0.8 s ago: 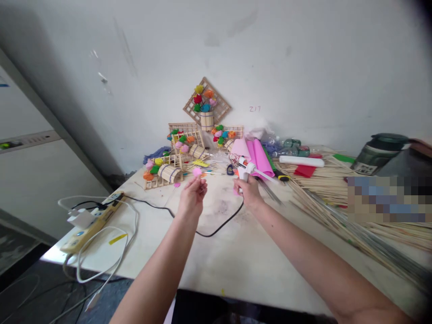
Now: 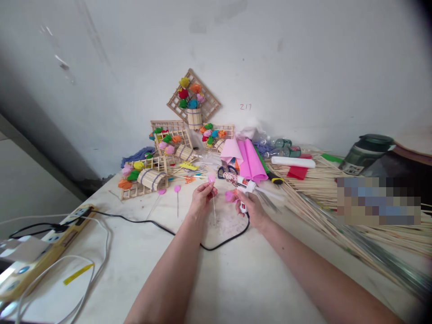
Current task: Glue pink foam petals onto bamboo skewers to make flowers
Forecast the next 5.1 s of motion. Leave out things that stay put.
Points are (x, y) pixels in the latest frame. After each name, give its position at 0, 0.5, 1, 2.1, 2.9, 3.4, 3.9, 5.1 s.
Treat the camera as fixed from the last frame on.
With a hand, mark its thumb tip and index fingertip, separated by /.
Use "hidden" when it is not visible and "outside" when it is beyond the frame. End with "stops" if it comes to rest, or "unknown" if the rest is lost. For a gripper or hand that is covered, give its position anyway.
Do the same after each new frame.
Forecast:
white hot glue gun: (242, 184) (239, 187) (238, 188) (237, 188) (239, 188) (239, 187) (241, 184) (215, 200)
bamboo skewer with pink foam petal: (211, 181) (214, 182) (215, 183) (215, 182) (215, 183) (215, 181) (215, 180) (186, 172)
left hand: (214, 184)/(214, 185) (216, 185)/(217, 188) (216, 185)/(217, 188) (216, 186)/(217, 189) (216, 185)/(217, 188) (216, 185)/(216, 186) (217, 185)/(216, 185) (190, 176)/(189, 175)
right hand: (238, 191)/(233, 197) (241, 193)/(234, 202) (239, 193)/(236, 208) (237, 193)/(236, 207) (238, 193)/(235, 205) (238, 192)/(235, 202) (241, 192)/(237, 199) (225, 209)/(222, 193)

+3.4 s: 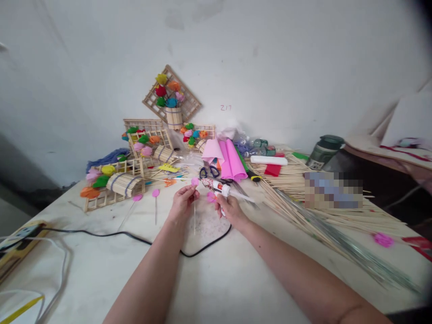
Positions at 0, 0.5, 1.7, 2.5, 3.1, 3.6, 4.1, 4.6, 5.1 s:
white hot glue gun: (219, 188) (223, 185) (195, 204) (199, 215) (191, 206) stops
bamboo skewer with pink foam petal: (195, 184) (195, 182) (164, 176) (195, 179) (205, 182) (222, 189) stops
left hand: (196, 188)/(197, 189) (198, 187)/(197, 187) (168, 180)/(167, 179) (196, 185)/(195, 187) (208, 189)/(207, 191) (222, 196)/(221, 199) (221, 197)/(220, 199) (220, 195)/(219, 198) (221, 196)/(222, 196)
right hand: (218, 194)/(216, 203) (221, 193)/(218, 200) (207, 211)/(204, 195) (210, 207)/(206, 204) (241, 192)/(245, 188) (247, 191)/(246, 189) unknown

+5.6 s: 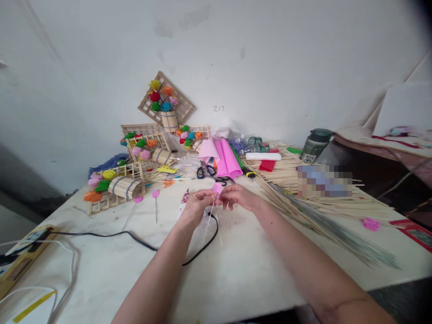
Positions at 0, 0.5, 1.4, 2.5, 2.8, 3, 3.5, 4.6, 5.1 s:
bamboo skewer with pink foam petal: (217, 189) (225, 195) (204, 181) (193, 180) stops
left hand: (217, 196)/(219, 196) (224, 201)/(226, 202) (207, 187)/(206, 186) (197, 184)/(198, 183) (197, 184)/(197, 183) (197, 184)/(197, 183) (197, 184)/(197, 183) stops
right hand: (222, 198)/(219, 200) (220, 191)/(217, 190) (213, 200)/(212, 205) (206, 205)/(211, 210) (206, 207)/(209, 211) (205, 208)/(209, 212) (202, 209)/(204, 216) (206, 206)/(208, 215) (206, 206)/(207, 214)

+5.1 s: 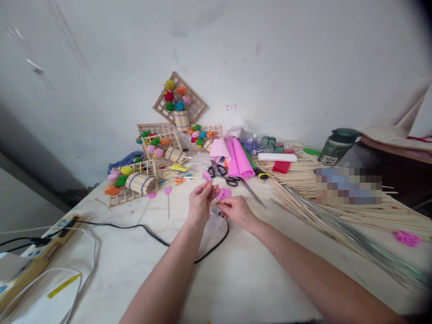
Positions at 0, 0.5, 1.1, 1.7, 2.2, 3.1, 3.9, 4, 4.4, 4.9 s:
white hot glue gun: (213, 211) (213, 211) (213, 211) (213, 211) (200, 205) (226, 184) (230, 183) stops
bamboo skewer with pink foam petal: (207, 177) (206, 178) (206, 177) (205, 178) (184, 172) (180, 176) (198, 180) stops
left hand: (213, 184)/(212, 182) (212, 183)/(213, 182) (211, 184)/(211, 182) (210, 183)/(210, 183) (189, 175)/(189, 177) (185, 179)/(185, 180) (201, 185)/(202, 185) stops
right hand: (217, 205)/(218, 214) (217, 206)/(219, 215) (215, 207)/(218, 217) (213, 206)/(216, 216) (211, 212)/(209, 199) (223, 195)/(225, 186) (226, 191)/(226, 200) (227, 190)/(225, 198) (227, 190)/(227, 201) (226, 191)/(228, 201)

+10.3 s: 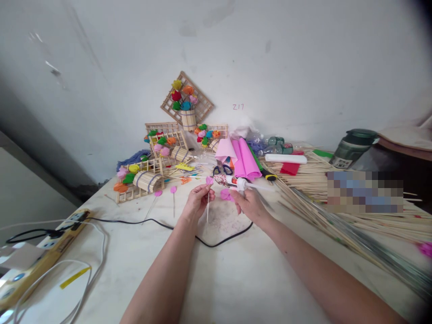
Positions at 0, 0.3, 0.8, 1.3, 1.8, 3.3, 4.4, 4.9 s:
white hot glue gun: (234, 183) (233, 184) (230, 186) (231, 185) (234, 183) (207, 210) (213, 214) (213, 214)
bamboo skewer with pink foam petal: (209, 182) (205, 179) (207, 179) (207, 179) (208, 179) (198, 172) (209, 177) (209, 177)
left hand: (211, 187)/(212, 187) (208, 186)/(209, 185) (209, 186)/(210, 185) (209, 185)/(210, 185) (208, 186)/(210, 185) (200, 181)/(199, 178) (210, 184)/(211, 184) (211, 185)/(211, 184)
right hand: (231, 190)/(232, 199) (231, 192)/(233, 203) (228, 194)/(230, 202) (229, 194)/(231, 202) (231, 191)/(233, 201) (217, 214)/(212, 206) (233, 201)/(234, 202) (240, 190)/(238, 194)

